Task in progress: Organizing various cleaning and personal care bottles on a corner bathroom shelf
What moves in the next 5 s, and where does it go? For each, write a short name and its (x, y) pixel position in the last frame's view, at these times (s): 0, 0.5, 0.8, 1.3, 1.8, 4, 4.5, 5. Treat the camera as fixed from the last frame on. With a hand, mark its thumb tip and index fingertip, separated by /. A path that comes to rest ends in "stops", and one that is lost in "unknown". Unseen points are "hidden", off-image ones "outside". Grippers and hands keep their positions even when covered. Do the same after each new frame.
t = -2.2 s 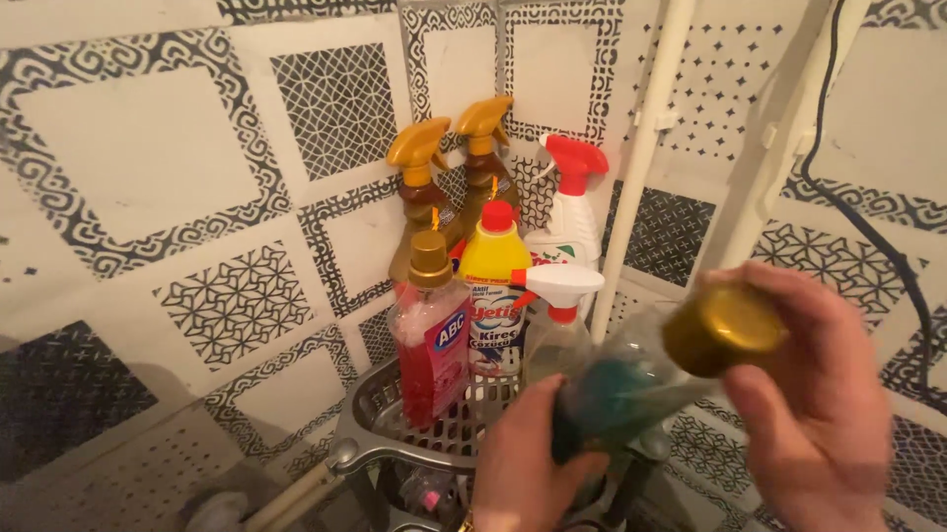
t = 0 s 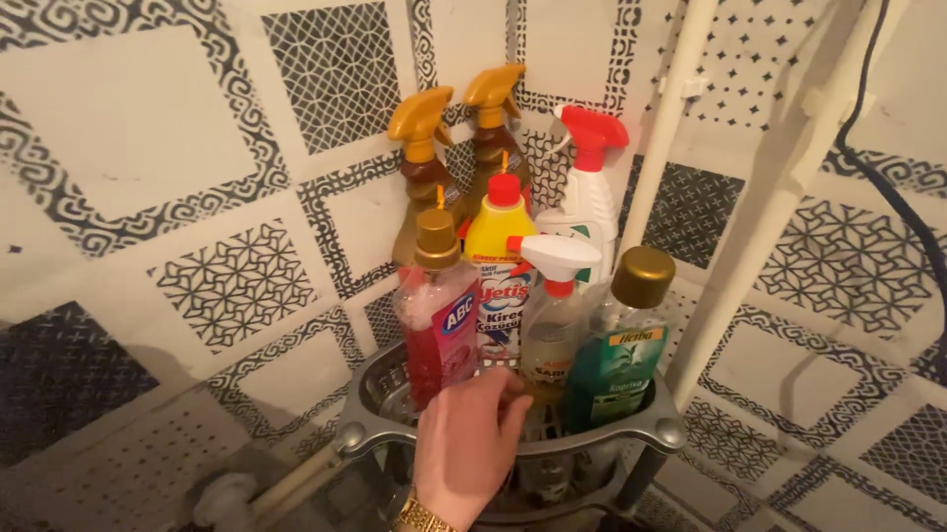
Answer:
white garlic shampoo bottle with brown cap: hidden hidden hidden (570, 501) (526, 364) (496, 337) stops
left hand: (524, 402)/(517, 398) (498, 402)/(491, 403) (480, 398)/(477, 393) (504, 526)/(512, 440) (523, 419)/(507, 354) (482, 401)/(456, 394) (480, 399)/(451, 386) (479, 392)/(453, 391)

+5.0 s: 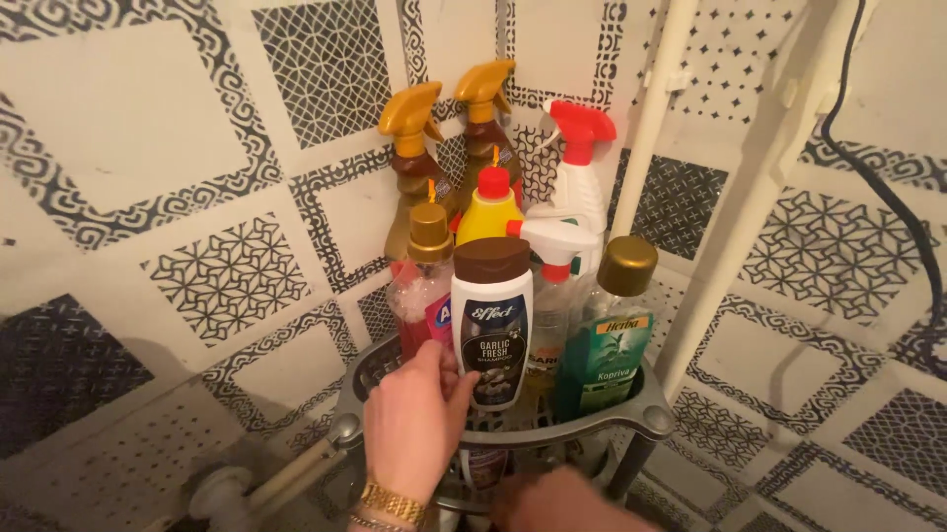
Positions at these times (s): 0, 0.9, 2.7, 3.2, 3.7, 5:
left hand: (473, 379)/(449, 377) (523, 395)/(504, 360) (429, 376)/(399, 366) (423, 372)/(399, 368) (416, 367)/(396, 367) (442, 414)/(421, 379)
right hand: (516, 522)/(518, 504) (587, 314)/(588, 260) unknown

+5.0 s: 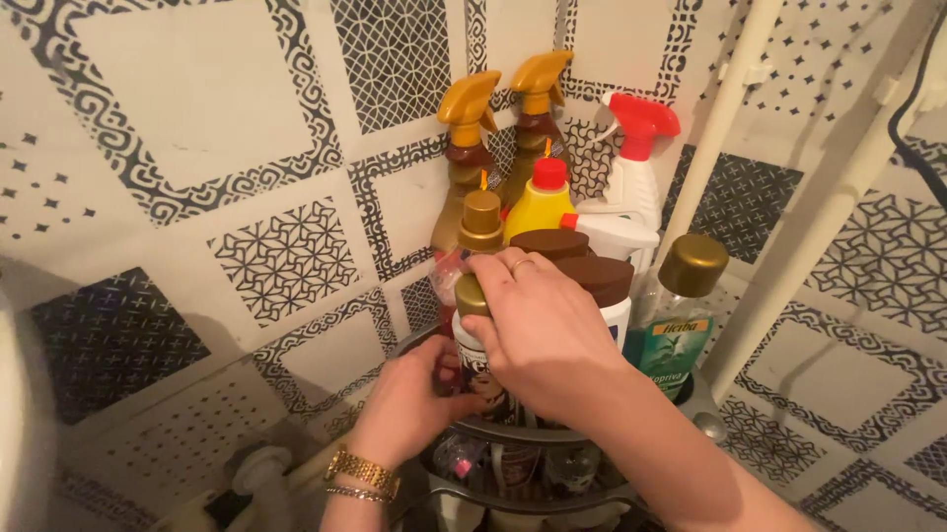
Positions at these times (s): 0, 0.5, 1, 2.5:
white garlic shampoo bottle with brown cap: (599, 313) (599, 313) (574, 347) (567, 350)
left hand: (482, 407)/(461, 371) (500, 389)/(469, 361) (491, 407)/(456, 376) (521, 513)/(499, 509)
right hand: (472, 321)/(474, 267) (517, 324)/(497, 284) (611, 359)/(624, 268) (564, 483)/(593, 443)

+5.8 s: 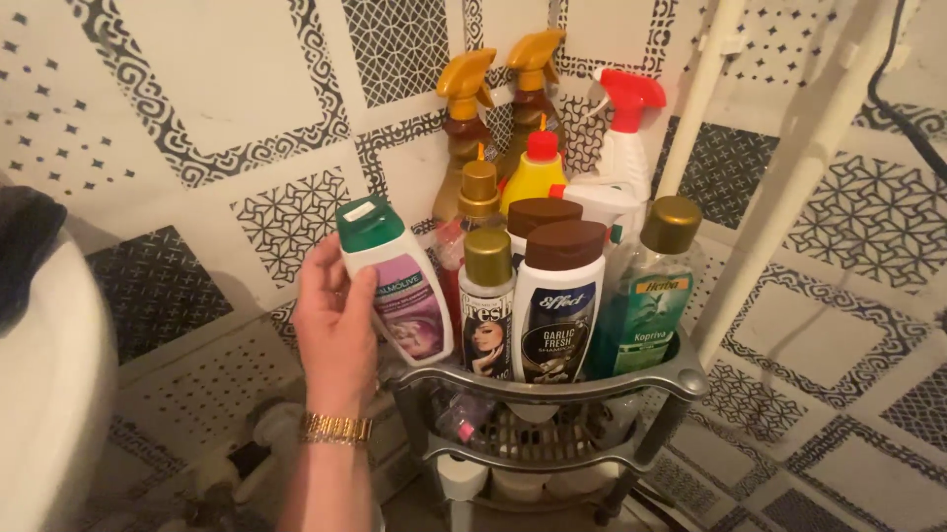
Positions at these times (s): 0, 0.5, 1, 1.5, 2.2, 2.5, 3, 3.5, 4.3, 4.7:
pink Palmolive bottle with green cap: (395, 284) (431, 294) (437, 303) stops
clear soap bottle with black pump: (614, 418) (614, 418) (614, 418) (627, 406) (617, 409) (613, 410) (606, 412) (815, 323) (735, 310) (733, 272)
left hand: (370, 274)/(343, 239) (413, 274)/(401, 238) (426, 283)/(421, 258) (408, 323)/(396, 315) (447, 406)/(436, 404) (436, 372)/(412, 352) (447, 382)/(413, 333) stops

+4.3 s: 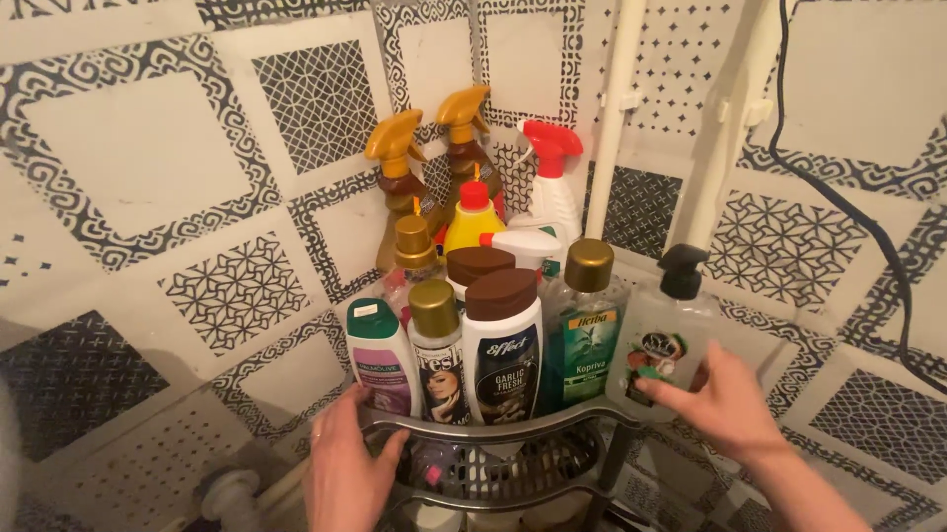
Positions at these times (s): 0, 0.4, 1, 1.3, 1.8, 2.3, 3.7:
clear soap bottle with black pump: (661, 340) (657, 304) (627, 287) (621, 286) stops
left hand: (399, 435)/(363, 389) (400, 435)/(363, 391) (398, 434)/(366, 391) (398, 434)/(365, 391) (379, 423)/(365, 436) (435, 471)/(399, 451) unknown
right hand: (640, 383)/(677, 371) (632, 333)/(675, 316) (615, 338)/(623, 304) (617, 339)/(623, 301) (638, 340)/(647, 296) (628, 412)/(616, 412) (519, 463)/(533, 430)

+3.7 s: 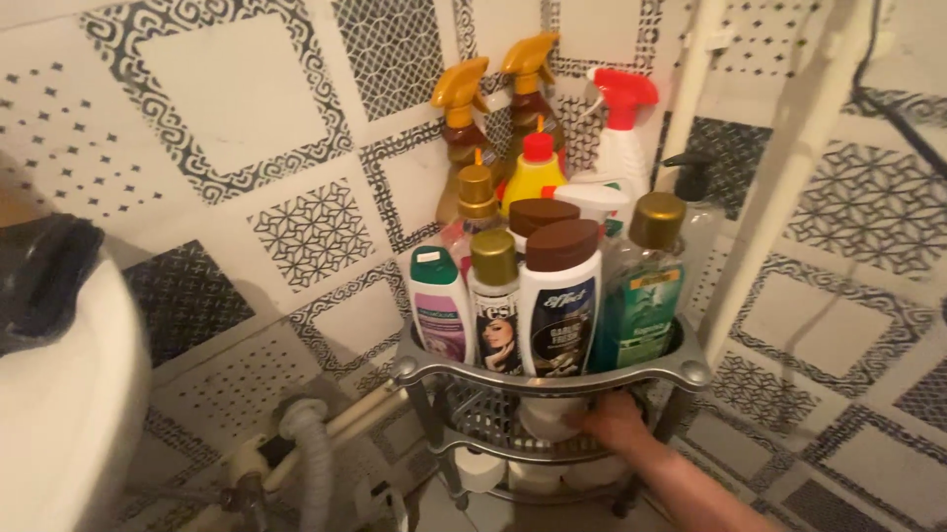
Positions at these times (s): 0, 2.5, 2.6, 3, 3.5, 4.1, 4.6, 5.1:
purple toilet freshener packet: hidden hidden hidden hidden hidden hidden outside (534, 512)
white plastic container: (552, 417) (486, 416) stops
small bottle with black cap: hidden hidden hidden hidden (562, 514) (551, 414) (546, 416) hidden

